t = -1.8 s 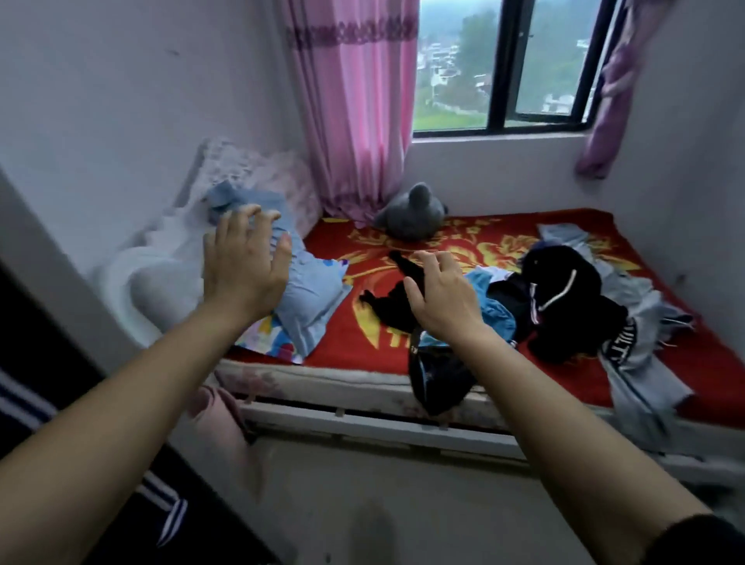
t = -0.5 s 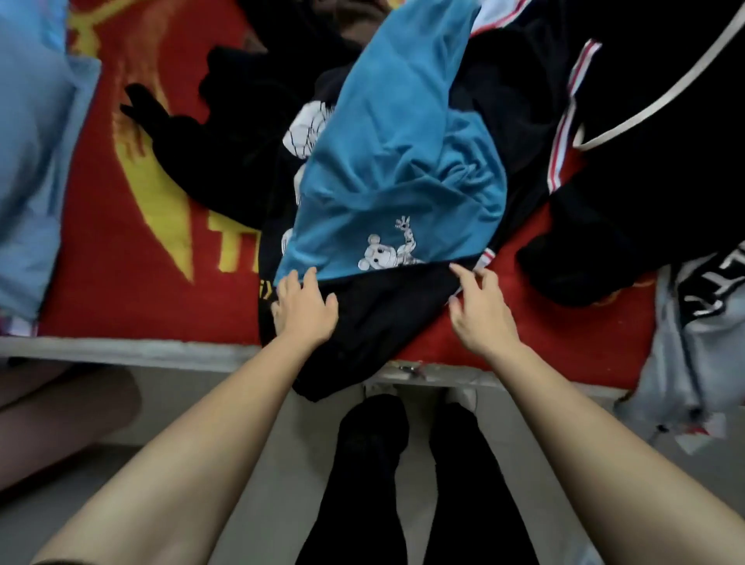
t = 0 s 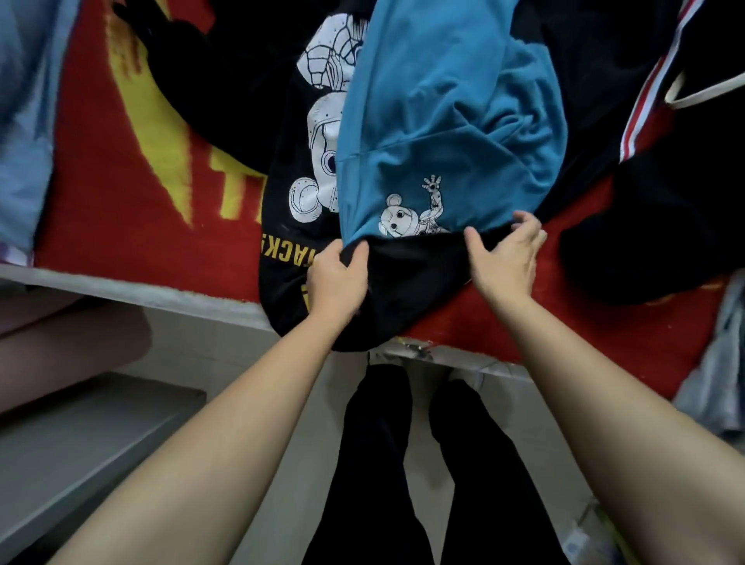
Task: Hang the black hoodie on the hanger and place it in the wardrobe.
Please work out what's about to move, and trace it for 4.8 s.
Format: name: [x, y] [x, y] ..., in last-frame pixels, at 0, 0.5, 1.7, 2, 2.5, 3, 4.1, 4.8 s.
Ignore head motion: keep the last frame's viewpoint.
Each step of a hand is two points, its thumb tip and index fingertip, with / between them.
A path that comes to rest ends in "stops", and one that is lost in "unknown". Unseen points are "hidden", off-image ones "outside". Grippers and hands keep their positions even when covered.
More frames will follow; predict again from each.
black and blue sweatshirt: [413, 181] [372, 145] [385, 0] [406, 92] [143, 94] hidden hidden hidden
left hand: [365, 241]/[363, 252] [220, 157]/[247, 149] [141, 15]/[138, 64] [248, 168]/[241, 152] unknown
right hand: [470, 230]/[511, 216] [469, 204]/[492, 204] outside [426, 209]/[454, 134] unknown

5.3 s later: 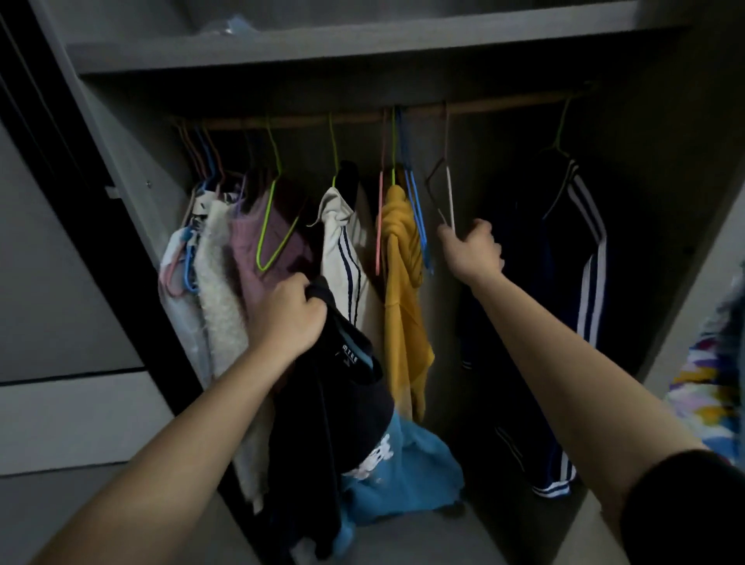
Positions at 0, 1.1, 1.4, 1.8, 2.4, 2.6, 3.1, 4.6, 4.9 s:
black and blue sweatshirt: [343, 437] [345, 445] [410, 488] [531, 548] outside outside [467, 503] [530, 515] [528, 504]
pale pink hanger: [446, 192] [458, 229] [521, 270] [631, 373] [663, 509] [711, 525] [718, 519] [614, 504] [655, 502]
left hand: [309, 296]/[312, 298] [370, 314]/[371, 307] [454, 347]/[477, 293] [567, 374]/[599, 357] [603, 392]/[599, 364] [532, 383]/[548, 373] [486, 375]/[480, 374] [563, 370]/[589, 358] [564, 338]/[587, 328]
right hand: [445, 225]/[476, 223] [503, 276]/[493, 288] [628, 382]/[611, 416] [660, 474]/[693, 483] [599, 497]/[632, 489] [716, 495]/[716, 507] [721, 483]/[730, 559] [613, 412]/[583, 420] [645, 406]/[647, 439]

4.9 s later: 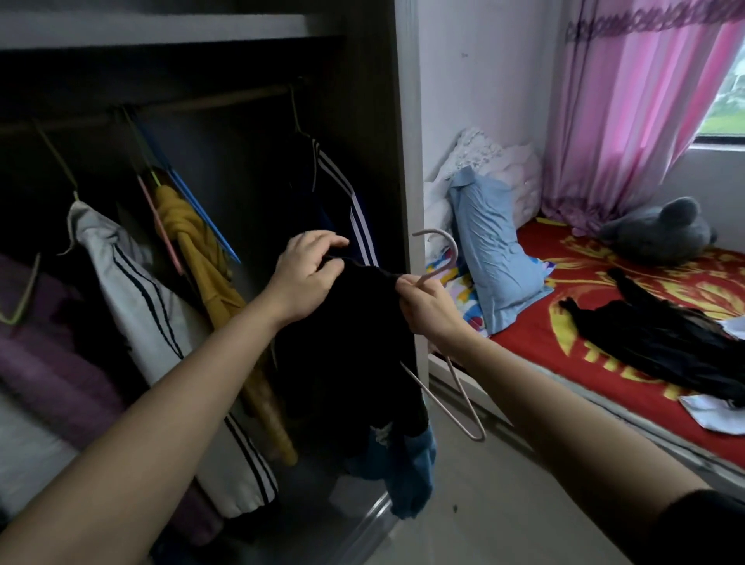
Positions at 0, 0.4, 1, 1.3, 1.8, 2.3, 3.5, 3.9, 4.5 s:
black and blue sweatshirt: [361, 379] [367, 386] [360, 369] [347, 355] [370, 389] [383, 396] [374, 385] [358, 382] [321, 264]
pale pink hanger: [419, 332] [421, 314] [411, 280] [396, 260] [378, 276] [401, 287] [362, 241] [327, 231] [281, 152]
left hand: [339, 258]/[352, 249] [357, 267]/[358, 272] [366, 248]/[351, 252] [341, 240]/[334, 247] [321, 265]/[315, 264] [339, 282]/[342, 279] [289, 288]/[293, 274] [284, 280]/[291, 276] [225, 174]/[204, 136]
right hand: [398, 282]/[401, 297] [411, 272]/[410, 287] [403, 325]/[403, 321] [401, 371]/[406, 353] [471, 349]/[477, 360] [430, 295]/[433, 293] [399, 238]/[398, 236] [375, 223]/[377, 219] [311, 156]/[306, 152]

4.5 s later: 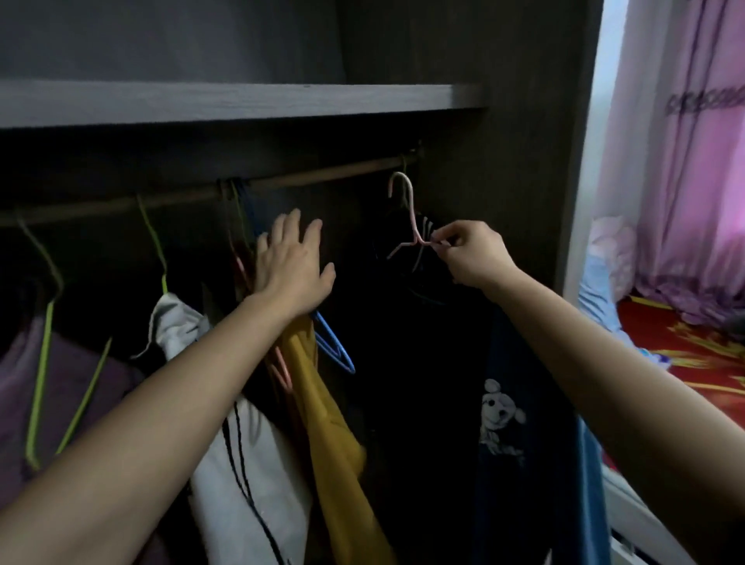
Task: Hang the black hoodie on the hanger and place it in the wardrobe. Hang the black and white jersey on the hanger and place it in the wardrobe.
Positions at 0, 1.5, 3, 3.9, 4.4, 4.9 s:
black and blue sweatshirt: [460, 402] [417, 367] stops
pale pink hanger: [417, 245] [377, 230] stops
left hand: [332, 262]/[314, 217] [386, 425]/[371, 380] outside outside outside outside
right hand: [441, 246]/[432, 239] [466, 452]/[484, 405] outside outside outside outside

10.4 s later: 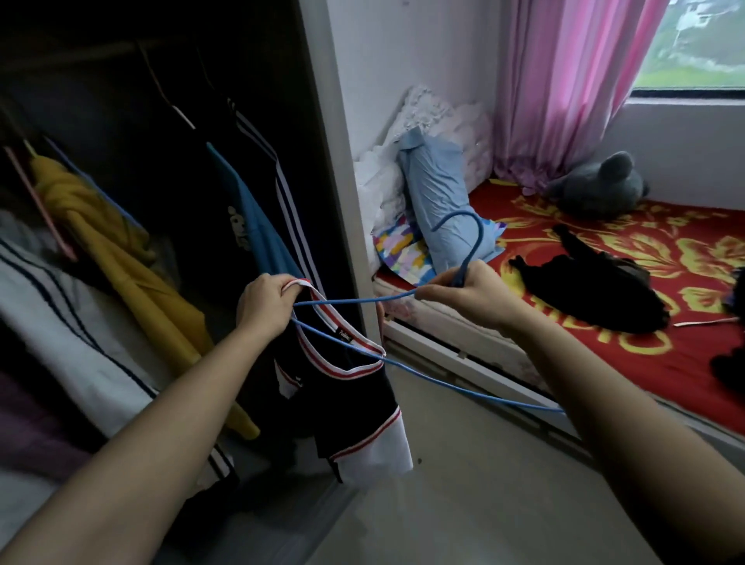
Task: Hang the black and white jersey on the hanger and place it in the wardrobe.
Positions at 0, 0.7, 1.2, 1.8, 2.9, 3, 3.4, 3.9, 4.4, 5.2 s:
black and white number 23 jersey: [343, 396] [281, 396] [302, 368] [311, 377] [293, 346] [291, 347] [295, 363] [313, 360] [350, 340] [321, 344]
blue hanger: [436, 326] [381, 320] [359, 324] [365, 307] [331, 246] [323, 247] [305, 242] [299, 258] [332, 248] [302, 195]
left hand: [299, 279]/[300, 281] [250, 286]/[259, 292] [287, 279]/[294, 273] [326, 266]/[331, 269] [292, 221]/[280, 229] [284, 223]/[273, 231] [264, 227]/[256, 235] [261, 251]/[254, 260] [292, 247]/[295, 252] [246, 231]/[254, 241]
right hand: [417, 289]/[420, 297] [360, 285]/[361, 293] [341, 280]/[333, 289] [349, 253]/[338, 280] [318, 307]/[319, 282] [315, 316]/[319, 320] [348, 382]/[357, 366] [420, 301]/[426, 310] [356, 259]/[362, 255] [325, 195]/[336, 203]

